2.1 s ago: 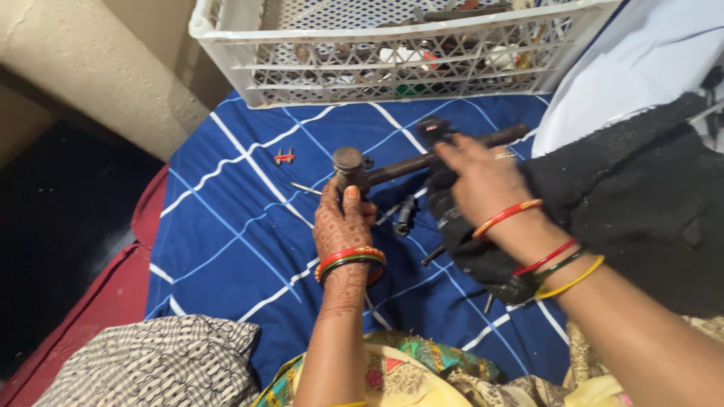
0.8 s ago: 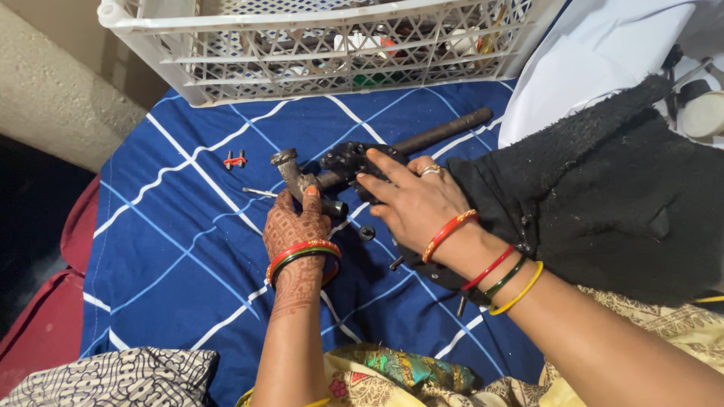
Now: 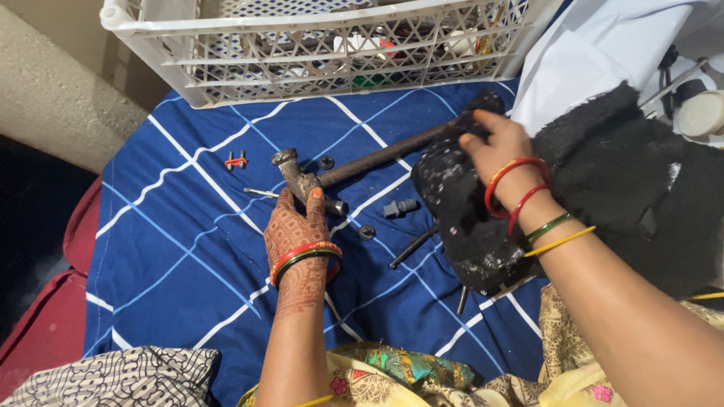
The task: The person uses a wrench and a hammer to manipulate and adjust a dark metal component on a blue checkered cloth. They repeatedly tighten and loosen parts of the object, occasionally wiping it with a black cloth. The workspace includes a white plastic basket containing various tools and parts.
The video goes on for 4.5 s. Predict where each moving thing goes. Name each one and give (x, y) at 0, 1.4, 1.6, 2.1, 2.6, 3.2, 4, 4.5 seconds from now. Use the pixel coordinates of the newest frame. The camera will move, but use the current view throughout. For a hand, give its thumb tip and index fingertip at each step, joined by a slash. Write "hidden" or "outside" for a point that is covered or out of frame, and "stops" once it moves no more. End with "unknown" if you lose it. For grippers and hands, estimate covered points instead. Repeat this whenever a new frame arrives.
T-shaped metal hammer: (362, 166) (367, 164) (362, 163) (359, 163) (360, 162) (365, 159) (373, 153) (372, 152)
left hand: (318, 189)/(296, 186) (319, 189)/(295, 187) (316, 188)/(296, 185) (313, 187)/(293, 188) (314, 186)/(292, 186) (315, 185)/(291, 184) (316, 158)/(318, 179) (295, 155)/(309, 173)
right hand: (463, 140)/(479, 112) (448, 160)/(436, 125) (430, 171)/(412, 136) (445, 162)/(437, 121) (433, 172)/(405, 137) (434, 171)/(412, 132) (456, 149)/(474, 108) (471, 143)/(489, 97)

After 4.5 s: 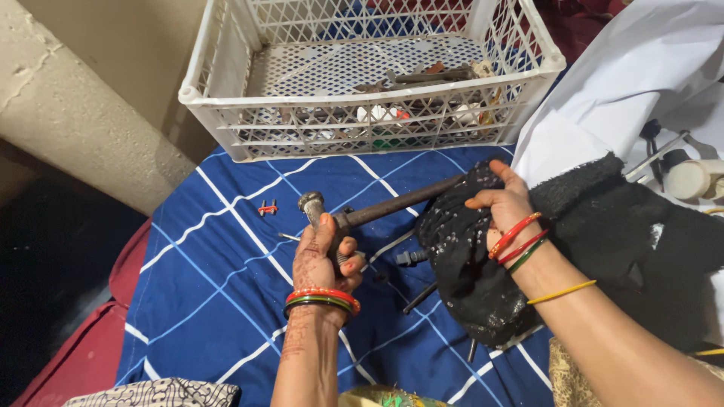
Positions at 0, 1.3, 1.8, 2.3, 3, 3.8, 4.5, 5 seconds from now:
T-shaped metal hammer: (387, 208) hidden hidden hidden hidden hidden (627, 276) hidden
black cloth: (577, 249) outside outside outside outside outside outside (721, 303)
left hand: (322, 211)/(333, 226) (721, 127)/(611, 58) (579, 139)/(547, 110) (625, 150)/(650, 207) outside (704, 102)/(655, 112) (700, 93)/(665, 109) (649, 83)/(637, 102)
right hand: (475, 202)/(491, 161) (690, 345)/outside outside (687, 372)/(672, 260) outside (707, 340)/outside (656, 302)/(698, 208) (557, 284)/(554, 247)

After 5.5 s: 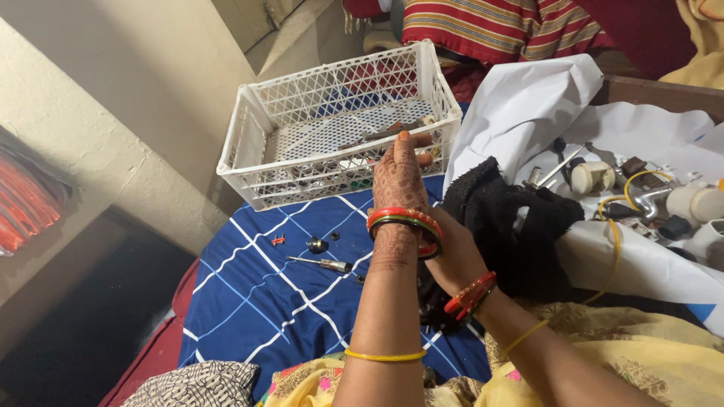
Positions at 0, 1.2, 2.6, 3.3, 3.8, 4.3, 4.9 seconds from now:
black cloth: (500, 232) (481, 234) (498, 240) (490, 236) (497, 235) (502, 236) (505, 236)
left hand: (400, 134)/(427, 139) (364, 147)/(393, 153) (357, 151)/(395, 157) (362, 149)/(401, 155) (372, 143)/(413, 155) (360, 144)/(403, 185) (384, 160)/(392, 171)
right hand: (410, 235)/(411, 214) (385, 218)/(380, 184) (408, 260)/(402, 241) (404, 255)/(397, 231) (395, 232)/(394, 199) (410, 253)/(399, 233) (409, 267)/(401, 261)

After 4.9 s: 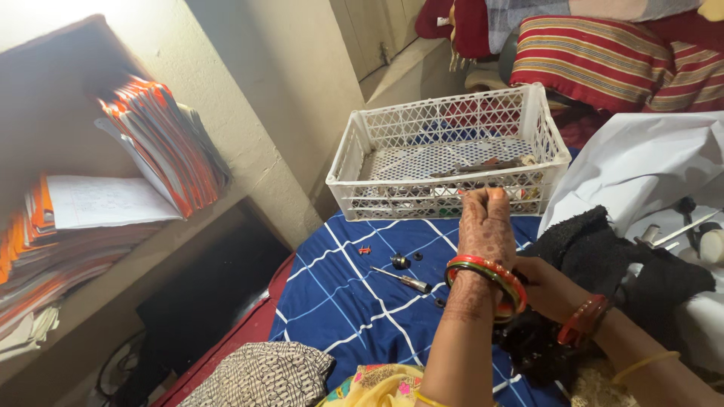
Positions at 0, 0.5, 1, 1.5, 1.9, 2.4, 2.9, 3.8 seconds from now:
T-shaped metal hammer: hidden hidden (485, 216) (480, 221) (435, 231) (405, 284) (407, 289) (421, 289)
black cloth: (605, 277) (602, 266) (591, 270) (597, 273) (584, 267) (587, 263) (577, 261) (578, 262)
left hand: (500, 186)/(501, 197) (506, 181)/(489, 189) (501, 233)/(496, 237) (499, 247)/(497, 247) (460, 246)/(456, 246) (381, 279)/(384, 279) (389, 279)/(393, 280) (404, 281)/(409, 282)
right hand: (497, 289)/(488, 282) (494, 250)/(487, 215) (491, 274)/(491, 252) (494, 275)/(493, 263) (492, 268)/(491, 249) (479, 260)/(483, 230) (464, 272)/(468, 237) (468, 280)/(487, 261)

